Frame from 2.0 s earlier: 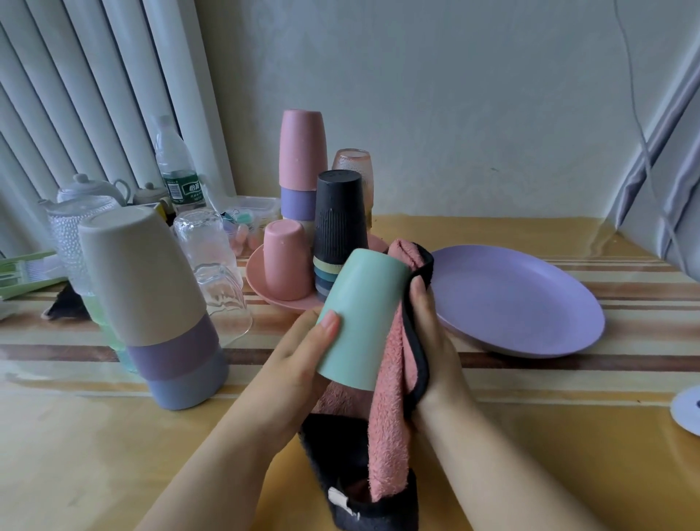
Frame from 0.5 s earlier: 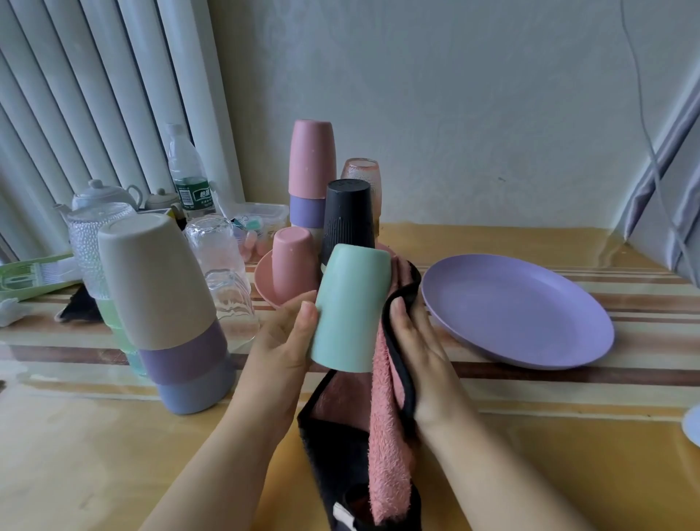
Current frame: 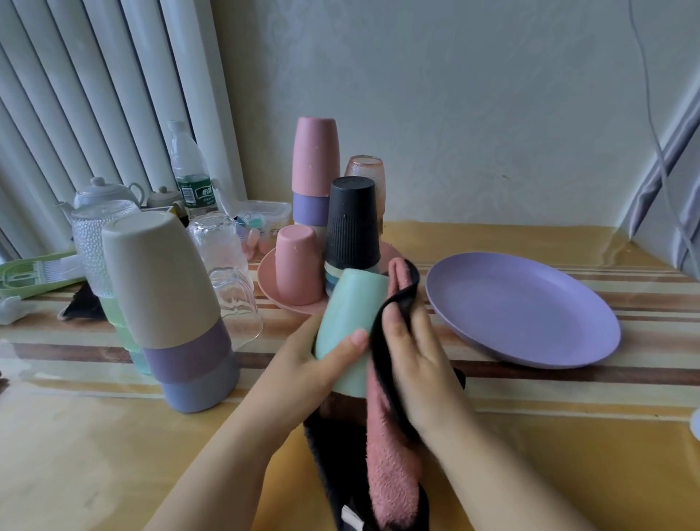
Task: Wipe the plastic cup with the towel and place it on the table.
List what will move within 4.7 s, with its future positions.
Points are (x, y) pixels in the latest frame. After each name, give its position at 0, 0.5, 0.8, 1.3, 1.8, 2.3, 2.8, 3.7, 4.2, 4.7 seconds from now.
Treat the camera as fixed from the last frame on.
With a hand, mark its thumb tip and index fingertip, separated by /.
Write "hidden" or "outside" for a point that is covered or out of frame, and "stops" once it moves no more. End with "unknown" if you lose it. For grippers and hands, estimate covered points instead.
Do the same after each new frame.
mint green plastic cup: (352, 323) (341, 317) (339, 317) (205, 261) (121, 183) (144, 223) (144, 229) stops
pink plastic cup: (299, 264) (299, 264) (299, 264) (299, 264) (299, 264) (299, 264) (299, 264) (301, 231) (362, 295) (372, 308)
pink and black towel: (383, 432) (376, 433) (376, 438) (370, 455) (360, 454) (363, 454) (368, 431) (371, 423) (379, 428) (384, 429)
left hand: (365, 333)/(366, 315) (349, 312)/(357, 302) (370, 343)/(330, 305) (269, 333)/(174, 238) (174, 222)/(112, 186) (175, 242)/(112, 211) (320, 305)/(315, 287) (317, 263)/(276, 225) (383, 309)/(369, 296) (368, 316)/(379, 300)
right hand: (384, 299)/(391, 258) (388, 299)/(374, 274) (374, 313)/(358, 302) (341, 369)/(306, 343) (330, 376)/(289, 358) (335, 372)/(295, 351) (378, 339)/(350, 308) (378, 344)/(350, 313) (386, 297)/(395, 253) (413, 297)/(362, 312)

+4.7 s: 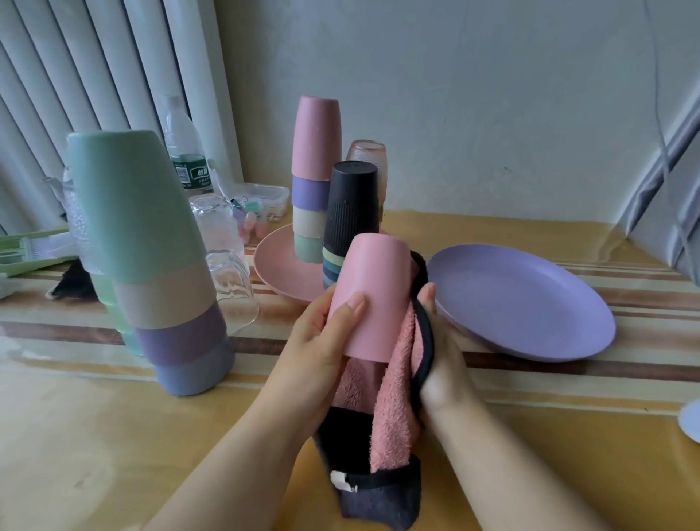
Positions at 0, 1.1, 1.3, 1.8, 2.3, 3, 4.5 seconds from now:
pink plastic cup: (372, 296) (394, 304) (377, 289) (341, 268) (397, 313) (331, 275) (355, 300)
pink and black towel: (381, 416) (396, 409) (387, 412) (369, 414) (401, 406) (366, 415) (377, 418)
left hand: (367, 303)/(378, 287) (385, 318)/(396, 311) (363, 298)/(379, 294) (332, 277)/(323, 266) (380, 317)/(391, 305) (325, 265)/(327, 282) (379, 307)/(356, 291)
right hand: (414, 285)/(361, 299) (434, 275)/(409, 255) (425, 319)/(393, 278) (362, 306)/(375, 262) (438, 271)/(406, 258) (351, 315)/(373, 264) (386, 297)/(392, 249)

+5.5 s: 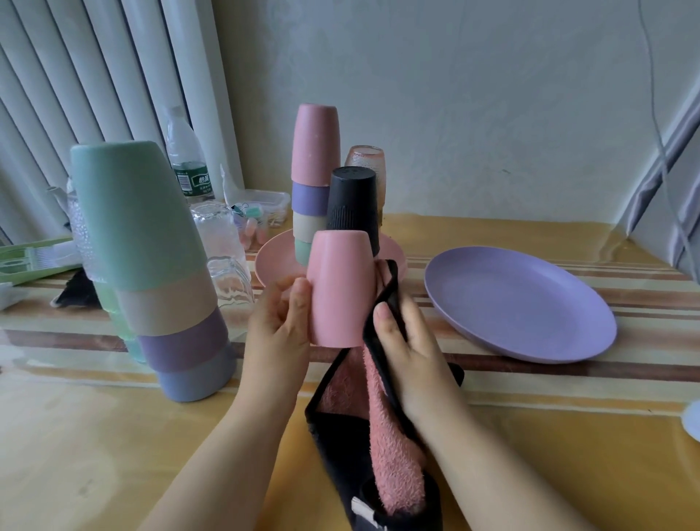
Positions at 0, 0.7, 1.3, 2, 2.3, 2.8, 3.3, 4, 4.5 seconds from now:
pink plastic cup: (340, 288) (336, 288) (294, 296) (275, 296) (269, 312) stops
black ribbed plastic cup: (353, 204) (353, 204) (353, 204) (353, 204) (353, 204) (356, 206) (355, 209) (356, 190) (369, 108)
pink and black towel: (375, 422) (377, 424) (381, 418) (379, 417) (378, 414) (390, 387) (390, 385) stops
left hand: (303, 276)/(319, 280) (350, 299)/(343, 286) (318, 319)/(274, 310) (285, 314)/(284, 288) (278, 309)/(279, 279) (380, 239)/(307, 208) (373, 245)/(329, 233) (375, 227)/(333, 211) (389, 166)/(345, 126)
right hand: (375, 304)/(370, 268) (375, 305)/(351, 292) (393, 305)/(380, 293) (390, 308)/(378, 295) (391, 306)/(380, 291) (427, 288)/(421, 273) (428, 288)/(419, 271) (424, 289)/(423, 277) (423, 291)/(417, 275)

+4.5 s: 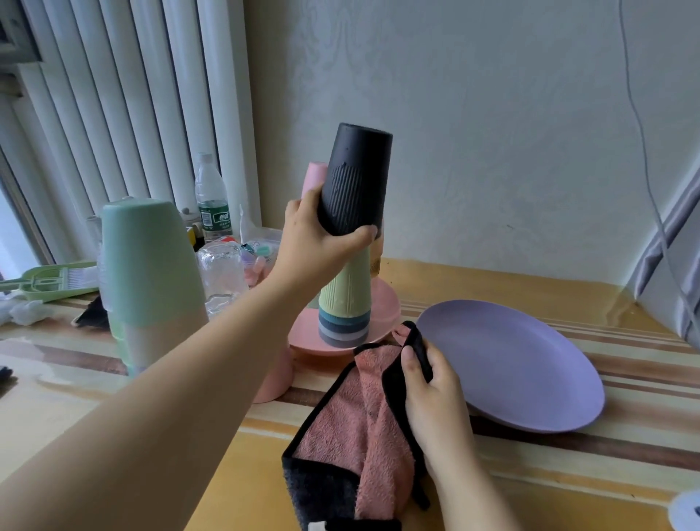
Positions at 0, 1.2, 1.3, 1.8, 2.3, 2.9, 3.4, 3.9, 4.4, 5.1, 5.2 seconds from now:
black ribbed plastic cup: (355, 182) (358, 332) (362, 328) (353, 327) (356, 321) (355, 339) (333, 307) (344, 323) (358, 331) (391, 356) (373, 340)
pink and black towel: (359, 432) (352, 445) (351, 444) (351, 454) (375, 446) (381, 465) (407, 417) (414, 420) (410, 393) (406, 441) (390, 430)
left hand: (374, 229)/(340, 190) (358, 378)/(345, 341) (347, 352)/(343, 327) (369, 361)/(355, 330) (348, 343)/(355, 347) (349, 345)/(358, 351) (338, 326)/(338, 327) (339, 338)/(342, 342) (361, 364)/(357, 337) (374, 390)/(397, 362) (354, 371)/(375, 343)
right hand: (402, 346)/(398, 329) (396, 333)/(374, 328) (397, 340)/(372, 325) (371, 347)/(389, 309) (403, 345)/(408, 299) (409, 427)/(421, 413) (371, 386)/(372, 367) (401, 379)/(413, 363) (417, 335)/(428, 342) (434, 335)/(416, 299) (411, 341)/(390, 312)

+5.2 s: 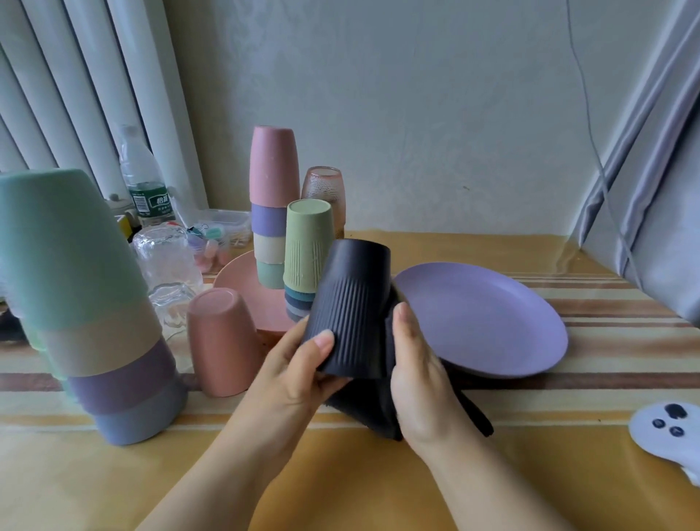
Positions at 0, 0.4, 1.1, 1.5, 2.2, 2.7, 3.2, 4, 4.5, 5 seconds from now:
black ribbed plastic cup: (350, 308) (337, 289) (389, 333) (354, 305) (301, 286) (310, 294) (324, 299) (342, 309) (290, 277) (334, 313)
pink and black towel: (377, 400) (358, 379) (407, 429) (377, 408) (380, 410) (381, 420) (393, 384) (375, 409) (331, 417) (356, 418)
left hand: (333, 344)/(350, 312) (310, 304)/(315, 294) (371, 354)/(391, 338) (303, 308)/(319, 307) (295, 311)/(304, 299) (301, 306)/(311, 309) (327, 327)/(323, 307) (346, 325)/(352, 316) (287, 300)/(313, 297) (347, 329)/(353, 310)
right hand: (390, 303)/(363, 278) (376, 315)/(379, 269) (431, 277)/(391, 277) (395, 300)/(363, 284) (356, 352)/(362, 288) (377, 380)/(389, 348) (430, 293)/(410, 300) (376, 305)/(363, 259) (313, 359)/(281, 323) (364, 316)/(342, 265)

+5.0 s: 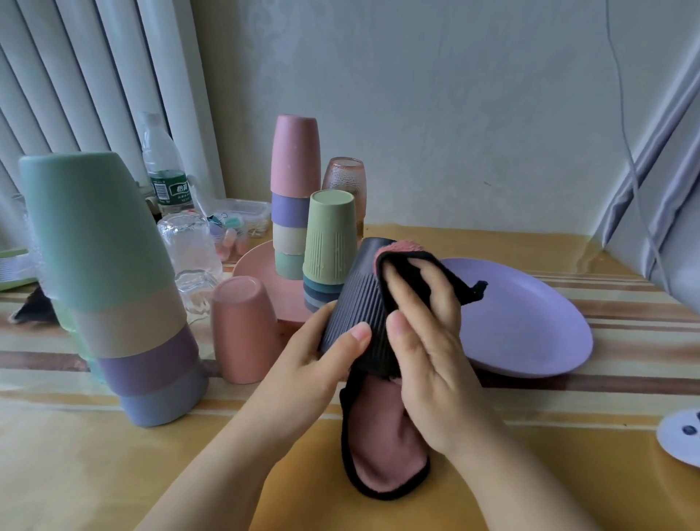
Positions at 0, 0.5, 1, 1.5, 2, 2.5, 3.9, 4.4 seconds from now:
black ribbed plastic cup: (361, 304) (366, 282) (324, 288) (368, 313) (353, 295) (360, 308) (367, 327) (350, 323)
pink and black towel: (385, 411) (371, 422) (359, 415) (391, 424) (375, 414) (383, 432) (396, 408) (392, 418)
left hand: (375, 321)/(379, 303) (331, 303)/(363, 293) (349, 307)/(335, 282) (366, 329)/(379, 297) (331, 290)/(341, 282) (360, 337)/(378, 310) (378, 363)/(368, 317) (381, 368)/(349, 313)
right hand: (394, 308)/(372, 256) (397, 302)/(372, 268) (344, 346)/(342, 280) (415, 291)/(395, 251) (396, 312)/(388, 262) (400, 296)/(361, 289) (420, 289)/(406, 264) (395, 314)/(374, 293)

